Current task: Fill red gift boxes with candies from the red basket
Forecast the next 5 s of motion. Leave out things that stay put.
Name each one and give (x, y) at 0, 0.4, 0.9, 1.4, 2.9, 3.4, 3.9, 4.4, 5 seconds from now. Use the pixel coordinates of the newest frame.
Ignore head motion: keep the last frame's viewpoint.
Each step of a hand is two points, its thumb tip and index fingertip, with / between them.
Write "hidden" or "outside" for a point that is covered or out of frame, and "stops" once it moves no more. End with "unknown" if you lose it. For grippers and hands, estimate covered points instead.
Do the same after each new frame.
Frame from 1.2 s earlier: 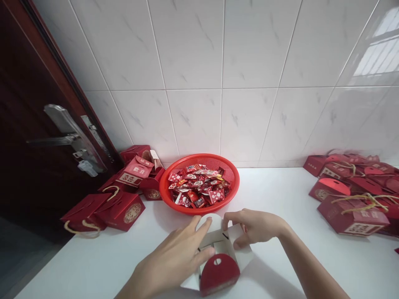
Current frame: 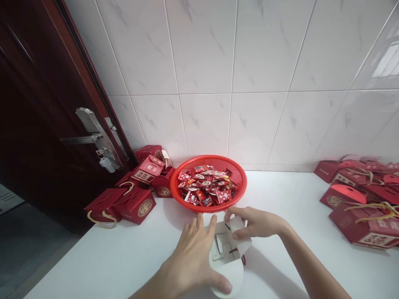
red gift box with red cord handles: (225, 252) (224, 248) (216, 246) stops
long white and pink candy packet: hidden hidden (211, 174) (216, 172) (225, 167) (232, 164) (233, 163) (233, 164) (226, 166)
square cream and red snack packet: hidden hidden hidden hidden (217, 174) (217, 174) (220, 176) (214, 166) (216, 168)
left hand: (228, 296)/(212, 215) (230, 291)/(221, 225) (208, 190)/(209, 185) (214, 166)/(212, 167) (207, 178)/(212, 176) (206, 187)/(214, 173) (213, 185)/(219, 173) (212, 162)/(212, 169) (215, 164)/(208, 172)
right hand: (236, 240)/(227, 225) (227, 194)/(227, 196) (217, 174)/(216, 170) (219, 175)/(219, 168) (223, 165)/(225, 168) (229, 164)/(231, 165) (230, 164)/(232, 165) (229, 165)/(230, 165) (224, 165)/(223, 164)

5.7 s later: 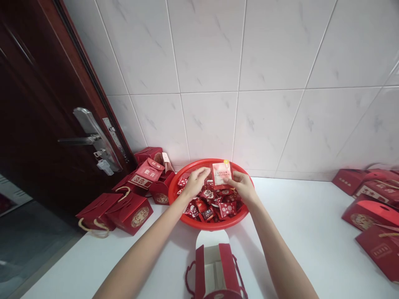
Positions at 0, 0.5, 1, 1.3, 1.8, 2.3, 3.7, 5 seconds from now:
square cream and red snack packet: (222, 174) (232, 168) (231, 169) (230, 169) (227, 175) (228, 180) hidden hidden
left hand: (210, 168)/(210, 174) (198, 175)/(201, 168) (201, 185)/(207, 183) (208, 184)/(208, 176) (209, 185)/(205, 181) (210, 182)/(206, 181) (203, 182)/(205, 184) (208, 189)/(212, 173)
right hand: (223, 178)/(223, 177) (231, 173)/(230, 172) (231, 173)/(230, 172) (231, 174)/(229, 172) (230, 178)/(230, 175) (229, 178)/(232, 168) (223, 181)/(220, 179) (227, 178)/(226, 178)

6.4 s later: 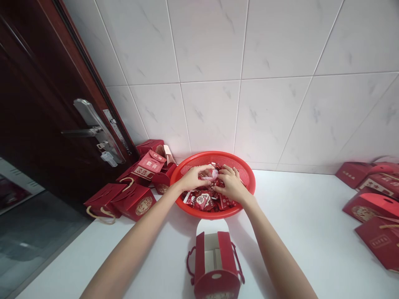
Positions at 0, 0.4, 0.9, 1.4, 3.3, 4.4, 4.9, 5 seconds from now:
red candy packet with white dots: hidden hidden hidden (204, 180) (232, 165) (233, 165) stops
red and white printed candy packet: hidden hidden hidden hidden hidden (223, 192) (211, 166) (210, 165)
left hand: (212, 183)/(214, 170) (211, 177)/(212, 171) (198, 177)/(204, 174) (205, 174)/(207, 164) unknown
right hand: (213, 186)/(214, 183) (221, 175)/(214, 170) (224, 171)/(219, 165) (218, 175)/(218, 171) (229, 165)/(232, 164) (230, 165)/(232, 165) (235, 163)/(238, 164) (234, 163)/(236, 164)

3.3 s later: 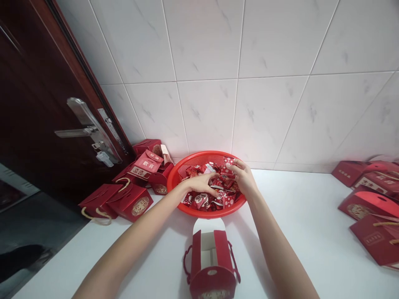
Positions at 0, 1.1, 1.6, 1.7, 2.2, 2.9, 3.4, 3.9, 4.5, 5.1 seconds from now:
red candy packet with white dots: (229, 164) (230, 164) (234, 164) (233, 165) (225, 173) (227, 170) (228, 170) (225, 172) (222, 171) (226, 175)
red and white printed candy packet: hidden (221, 192) (208, 166) (207, 165) (214, 172) (218, 166) (219, 166) (217, 167) (217, 162) (223, 164)
right hand: (226, 165)/(229, 164) (227, 164)/(229, 165) (232, 162)/(235, 163) (231, 162)/(233, 164) (220, 170)/(220, 164) (225, 166)/(226, 160) (226, 165)/(227, 160) (221, 169)/(222, 162) (221, 170)/(220, 163) (224, 165)/(226, 166)

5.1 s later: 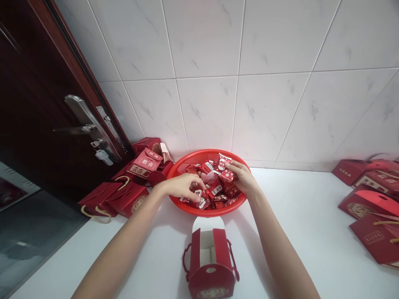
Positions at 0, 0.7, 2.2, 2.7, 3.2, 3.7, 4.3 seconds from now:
red gift box with red cord handles: (210, 258) (210, 258) hidden (209, 269) (204, 272) (202, 274) (212, 262)
red candy packet with white dots: (226, 174) (231, 183) (213, 247) (206, 262) stops
red and white printed candy packet: (223, 163) (218, 170) hidden hidden hidden hidden hidden
left hand: (201, 201)/(205, 193) (209, 176)/(206, 177) unknown
right hand: (224, 163)/(225, 165) (220, 167)/(223, 169) (212, 246)/(218, 245) (180, 221)/(200, 226) (181, 245)/(191, 240) (190, 255)/(178, 277) (231, 240)/(221, 233)

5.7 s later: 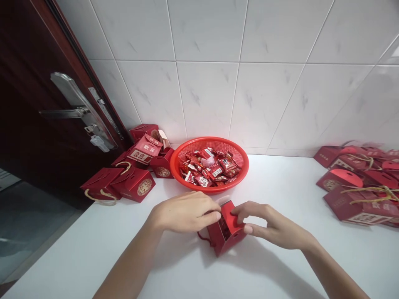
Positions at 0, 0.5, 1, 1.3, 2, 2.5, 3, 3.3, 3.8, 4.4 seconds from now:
red gift box with red cord handles: (224, 229) (224, 232) (223, 229) (223, 229) (226, 228) (230, 228) (238, 219) (239, 219) (237, 219) (242, 218)
right hand: (240, 229)/(238, 229) (236, 228)/(235, 217) (234, 226)/(233, 205) (234, 226)/(232, 206) (265, 211)/(260, 205) (247, 229)/(240, 220) (245, 223)/(239, 212) (246, 223)/(240, 212) (250, 219)/(245, 209) (261, 195)/(256, 194)

